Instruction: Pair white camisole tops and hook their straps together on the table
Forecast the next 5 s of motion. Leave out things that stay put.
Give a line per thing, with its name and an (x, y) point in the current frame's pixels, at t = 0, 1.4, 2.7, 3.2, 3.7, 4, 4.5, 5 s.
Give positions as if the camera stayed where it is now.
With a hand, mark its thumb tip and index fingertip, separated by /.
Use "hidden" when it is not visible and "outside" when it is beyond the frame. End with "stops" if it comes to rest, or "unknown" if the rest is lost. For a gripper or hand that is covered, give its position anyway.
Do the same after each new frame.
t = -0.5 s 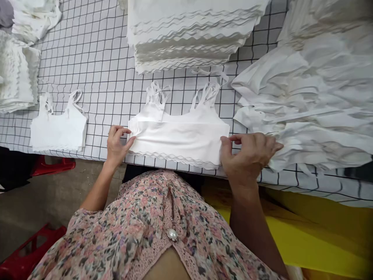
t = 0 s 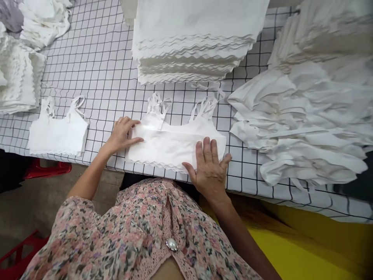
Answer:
white camisole top: (175, 145) (176, 145) (173, 147) (174, 146) (179, 146) (180, 147) (180, 151) (175, 148)
left hand: (142, 140)/(139, 126) (206, 110)/(205, 114) (222, 128)/(228, 133) (214, 134)/(211, 136) (215, 121)/(210, 126) (210, 124)/(204, 128) (192, 146)/(184, 140) (193, 138)/(189, 139)
right hand: (183, 162)/(201, 141) (210, 106)/(213, 109) (215, 147)/(215, 145) (220, 121)/(226, 129) (213, 120)/(211, 120) (208, 127)/(207, 128) (203, 124)/(204, 125) (200, 129)/(201, 133)

